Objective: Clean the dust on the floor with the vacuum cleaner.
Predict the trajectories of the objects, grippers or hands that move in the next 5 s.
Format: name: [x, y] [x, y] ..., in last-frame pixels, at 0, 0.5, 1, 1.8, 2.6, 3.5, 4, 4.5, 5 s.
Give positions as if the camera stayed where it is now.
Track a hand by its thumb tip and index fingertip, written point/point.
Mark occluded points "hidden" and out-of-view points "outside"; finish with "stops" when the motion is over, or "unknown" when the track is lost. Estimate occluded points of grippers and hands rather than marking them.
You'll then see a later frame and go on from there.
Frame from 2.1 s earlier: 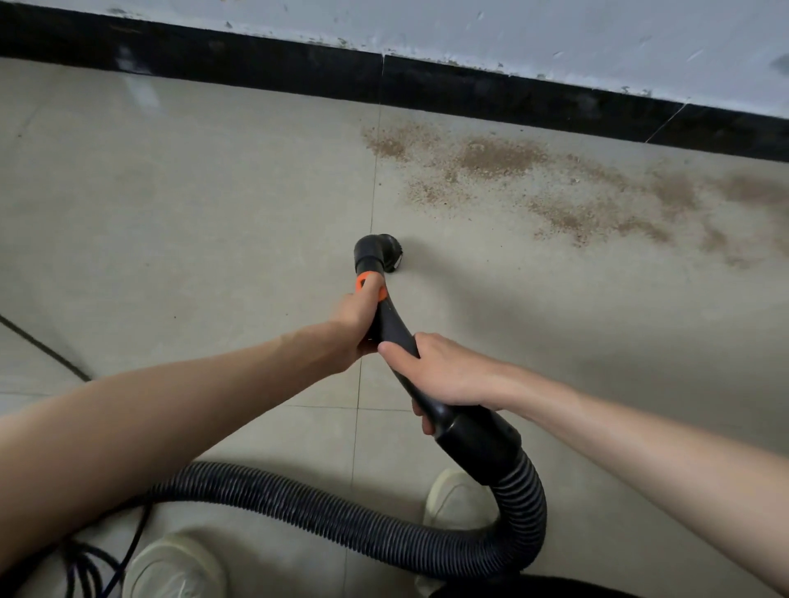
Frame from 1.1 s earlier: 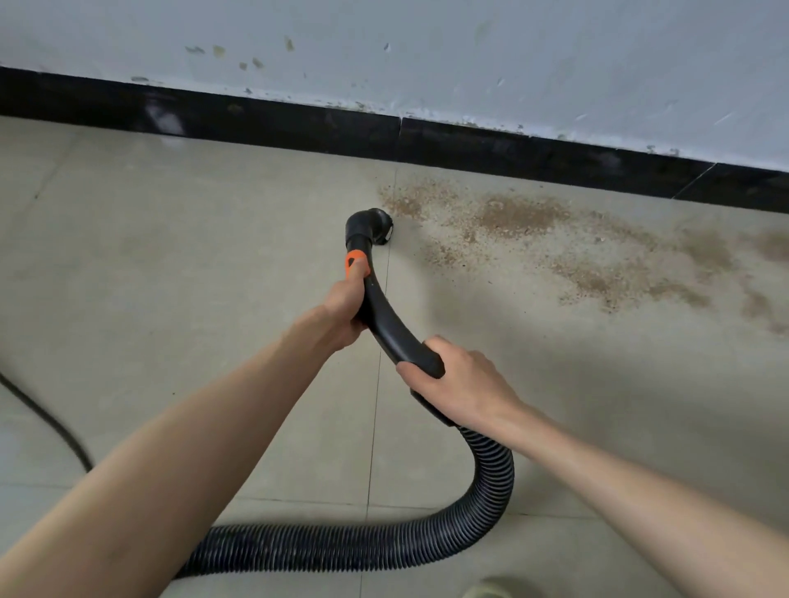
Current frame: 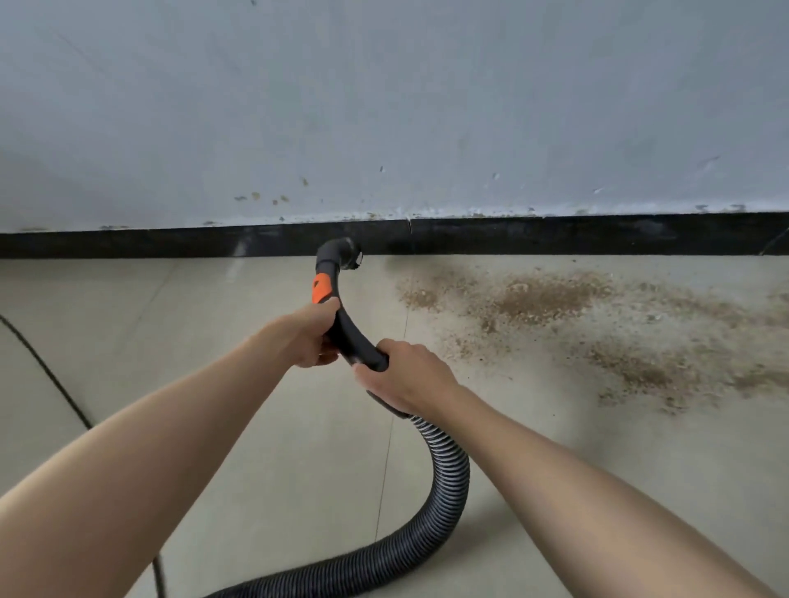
black vacuum hose with orange-banded handle and nozzle: [351, 339] [348, 335] [407, 350] [501, 360] [525, 355] [377, 379] [377, 362] [432, 372] [508, 382]
left hand: [342, 304]/[341, 324] [333, 298]/[335, 320] [395, 303]/[398, 327] [487, 303]/[483, 327] [511, 307]/[511, 324] [370, 329]/[370, 350] [372, 315]/[371, 336] [427, 317]/[425, 340] [505, 320]/[500, 344]
right hand: [355, 361]/[373, 370] [350, 344]/[368, 348] [401, 364]/[421, 371] [494, 374]/[514, 391] [517, 369]/[536, 388] [367, 400]/[387, 410] [369, 380]/[389, 389] [422, 388]/[443, 400] [500, 396]/[523, 417]

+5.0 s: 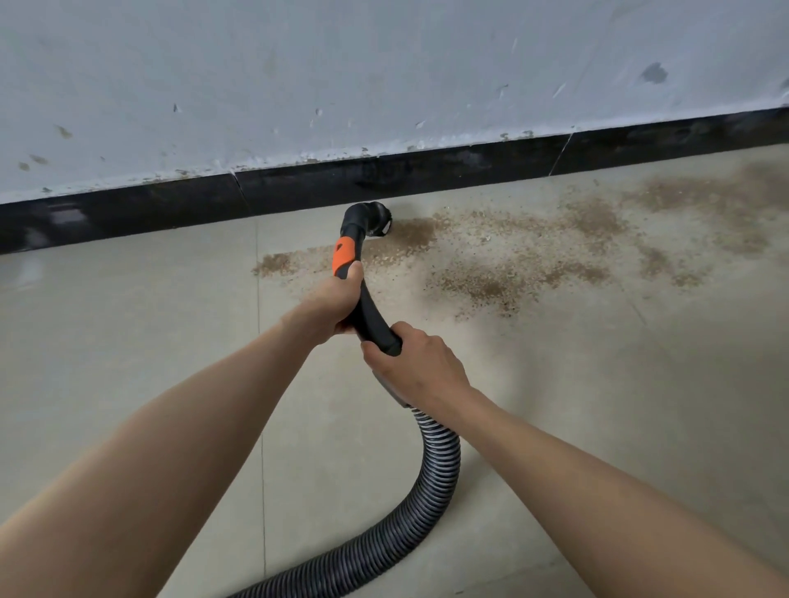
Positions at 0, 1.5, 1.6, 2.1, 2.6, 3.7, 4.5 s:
black vacuum hose with orange-banded handle and nozzle: [372, 324] [351, 309] [374, 308] [445, 288] [369, 306] [253, 364] [297, 407]
left hand: [358, 264]/[360, 291] [324, 255]/[327, 280] [350, 251]/[348, 275] [435, 232]/[430, 257] [347, 248]/[348, 269] [234, 310]/[241, 330] [268, 340]/[276, 363]
right hand: [363, 339]/[389, 352] [346, 325]/[365, 333] [368, 323]/[386, 334] [442, 301]/[457, 318] [366, 325]/[395, 339] [236, 394]/[267, 401] [284, 439]/[314, 447]

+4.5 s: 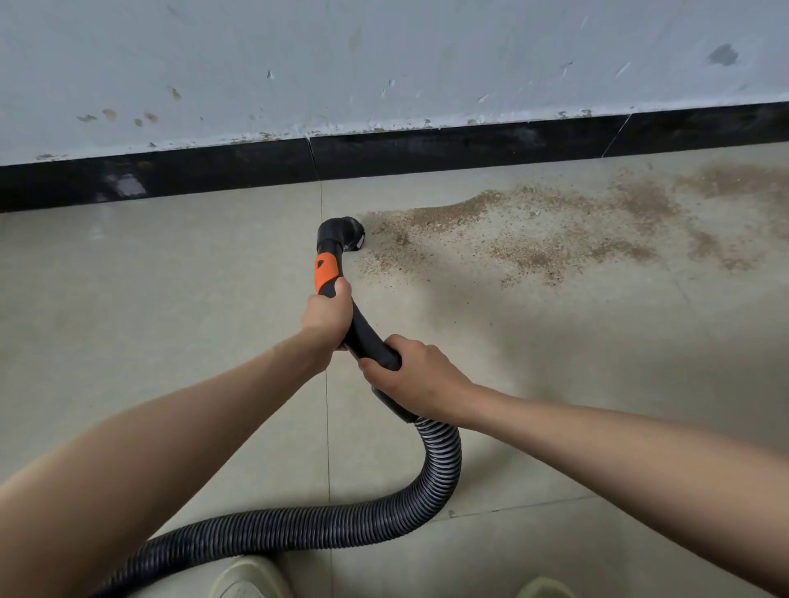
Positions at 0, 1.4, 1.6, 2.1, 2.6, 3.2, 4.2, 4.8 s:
black vacuum hose with orange-banded handle and nozzle: [365, 339] [497, 272] [501, 257] [523, 256] [428, 290] [329, 343] [400, 315] [502, 297]
left hand: [340, 282]/[343, 305] [484, 221]/[480, 245] [492, 206]/[485, 231] [524, 201]/[514, 224] [420, 229]/[417, 248] [316, 277]/[317, 300] [378, 250]/[383, 280] [480, 237]/[476, 262]
right hand: [359, 358]/[382, 369] [495, 284]/[515, 300] [502, 266]/[517, 284] [520, 261]/[531, 282] [425, 304]/[445, 319] [323, 372]/[355, 381] [398, 336]/[426, 350] [507, 311]/[525, 330]

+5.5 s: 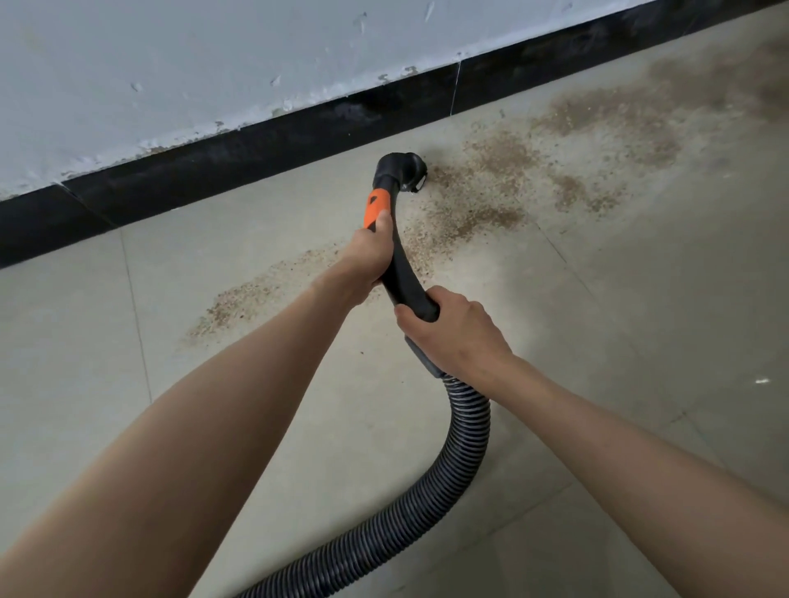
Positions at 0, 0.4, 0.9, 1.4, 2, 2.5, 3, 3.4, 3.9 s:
black vacuum hose with orange-banded handle and nozzle: [403, 282] [354, 303] [152, 430] [161, 527] [219, 439] [328, 358] [396, 290] [391, 300] [242, 407]
left hand: [382, 209]/[386, 238] [331, 224]/[339, 255] [95, 320]/[151, 354] [105, 428]/[167, 448] [180, 350]/[215, 388] [293, 276]/[316, 308] [374, 214]/[380, 251] [372, 221]/[380, 259] [213, 324]/[230, 344]
right hand: [396, 302]/[420, 321] [347, 332]/[376, 348] [134, 489]/[186, 491] outside/[196, 575] [198, 491]/[253, 479] [310, 391]/[350, 406] [383, 312]/[414, 335] [374, 319]/[404, 332] [230, 449]/[285, 453]

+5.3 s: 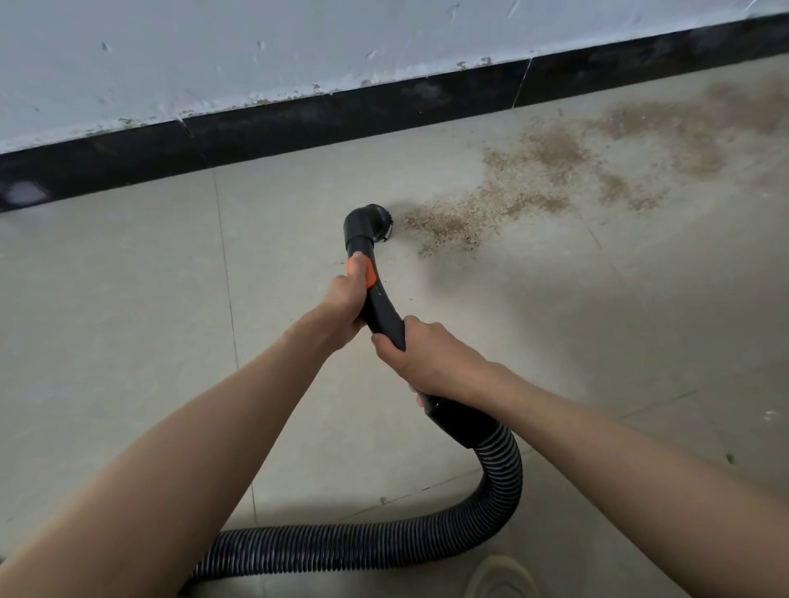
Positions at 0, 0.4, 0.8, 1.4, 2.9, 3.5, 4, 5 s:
black vacuum hose with orange-banded handle and nozzle: [383, 317] [426, 291] [466, 264] [417, 292] [417, 324] [488, 277] [404, 319] [356, 425]
left hand: [363, 258]/[374, 285] [410, 233]/[421, 263] [458, 208]/[466, 240] [404, 237]/[413, 261] [396, 270]/[407, 295] [479, 226]/[483, 256] [384, 269]/[389, 283] [317, 350]/[330, 368]
right hand: [372, 333]/[402, 350] [415, 305]/[438, 324] [455, 275]/[473, 296] [410, 307]/[435, 325] [409, 343]/[436, 361] [475, 287]/[492, 311] [394, 334]/[425, 350] [349, 460]/[388, 464]

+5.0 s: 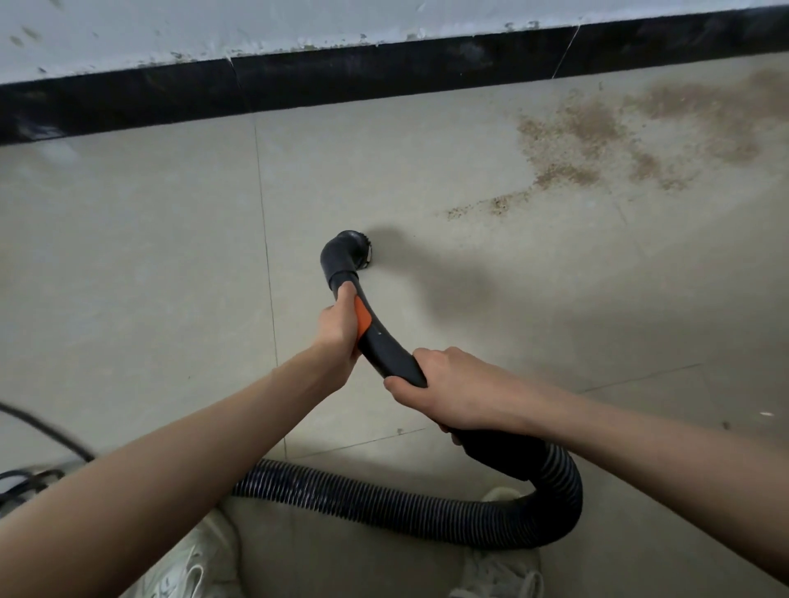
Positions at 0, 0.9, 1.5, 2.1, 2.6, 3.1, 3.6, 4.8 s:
black vacuum hose with orange-banded handle and nozzle: [387, 354] [527, 263] [506, 276] [443, 348] [511, 302] [559, 254] [565, 300] [495, 396]
left hand: [352, 287]/[364, 305] [504, 206]/[507, 224] [486, 215]/[487, 236] [417, 281]/[420, 297] [492, 239]/[490, 259] [552, 198]/[545, 215] [573, 233]/[557, 258] [506, 325]/[495, 347]
right hand: [383, 378]/[417, 385] [524, 271]/[548, 296] [505, 284]/[526, 307] [441, 365]/[473, 391] [510, 314]/[532, 342] [556, 260]/[571, 290] [558, 305]/[567, 338] [494, 392]/[484, 447]

